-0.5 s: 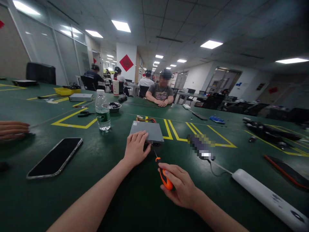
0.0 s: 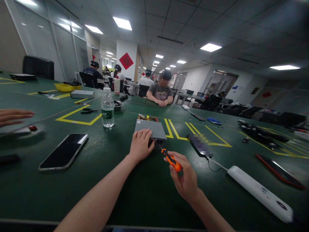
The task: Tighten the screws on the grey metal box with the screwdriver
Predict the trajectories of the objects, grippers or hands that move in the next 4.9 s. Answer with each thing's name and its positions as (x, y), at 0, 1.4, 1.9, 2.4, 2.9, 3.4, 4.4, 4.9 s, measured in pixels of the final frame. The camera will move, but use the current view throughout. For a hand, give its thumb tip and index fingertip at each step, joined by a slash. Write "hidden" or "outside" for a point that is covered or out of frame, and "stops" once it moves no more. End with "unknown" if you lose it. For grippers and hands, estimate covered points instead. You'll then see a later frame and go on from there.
orange and black screwdriver: (167, 155) (162, 159) (163, 158) (161, 160) (164, 158) (163, 159) (161, 161) (163, 159)
right hand: (172, 167)/(172, 159) (163, 171)/(158, 165) (163, 165)/(165, 159) (161, 170)/(162, 163) (167, 166)/(167, 161) (163, 168)/(164, 162) (160, 171)/(161, 163) (163, 166)/(163, 161)

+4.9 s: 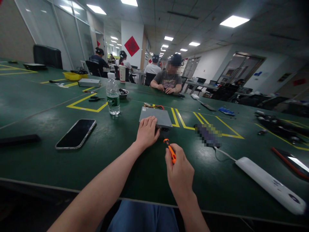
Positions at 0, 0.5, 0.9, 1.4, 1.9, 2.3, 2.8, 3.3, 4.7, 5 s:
orange and black screwdriver: (168, 145) (171, 143) (169, 145) (178, 148) (175, 148) (179, 148) stops
right hand: (168, 151)/(168, 147) (170, 149)/(173, 148) (168, 150)/(170, 150) (178, 154)/(180, 151) (174, 157)/(178, 150) (179, 156)/(180, 150) (176, 156)/(180, 151) (176, 156)/(179, 150) (175, 156)/(175, 150) (176, 156)/(177, 148)

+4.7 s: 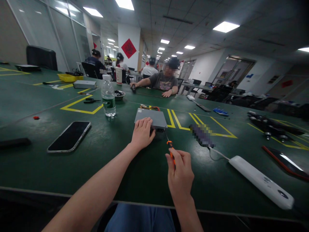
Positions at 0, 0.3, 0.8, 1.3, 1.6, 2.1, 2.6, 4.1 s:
orange and black screwdriver: (170, 147) (171, 146) (171, 147) (171, 145) (170, 146) (172, 145) (172, 146) (159, 147)
right hand: (169, 156)/(169, 150) (169, 156)/(171, 148) (170, 156)/(171, 149) (170, 155)/(169, 148) (170, 155)/(171, 146) (173, 152)/(174, 147) (172, 153)/(174, 149) (159, 156)/(158, 151)

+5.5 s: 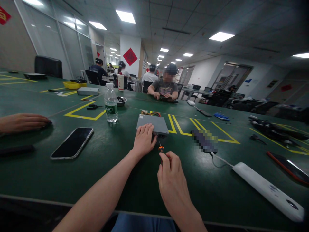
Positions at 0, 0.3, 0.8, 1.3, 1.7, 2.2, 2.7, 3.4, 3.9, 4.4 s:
right hand: (162, 163)/(162, 154) (163, 160)/(165, 154) (164, 160)/(164, 152) (162, 160)/(161, 151) (162, 159)/(162, 152) (163, 160)/(160, 152) (164, 160)/(161, 152) (161, 165)/(159, 160) (165, 171)/(160, 161) (161, 171)/(160, 163)

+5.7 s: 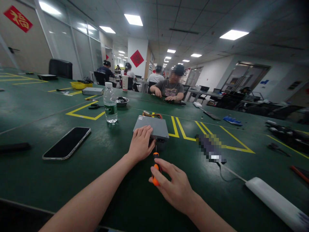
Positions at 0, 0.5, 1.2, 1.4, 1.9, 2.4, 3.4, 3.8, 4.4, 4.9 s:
orange and black screwdriver: (156, 160) (160, 160) (175, 160) (175, 160) (176, 159) (173, 161) (171, 162) (170, 162) stops
right hand: (157, 177)/(152, 170) (155, 178)/(156, 171) (176, 174)/(172, 171) (176, 173)/(171, 169) (171, 175)/(170, 164) (175, 185)/(172, 169) (172, 187)/(166, 172) (171, 190)/(167, 173) (167, 187)/(163, 174) (165, 188)/(164, 178)

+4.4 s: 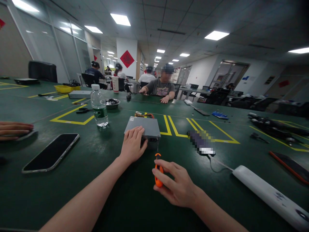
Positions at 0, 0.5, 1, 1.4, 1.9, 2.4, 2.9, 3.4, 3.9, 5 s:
right hand: (158, 186)/(154, 173) (157, 187)/(156, 177) (154, 188)/(155, 177) (155, 187)/(153, 177) (156, 186)/(156, 175) (154, 188)/(156, 176) (153, 190)/(155, 175) (152, 192)/(155, 174) (152, 190)/(154, 175) (154, 189)/(150, 174)

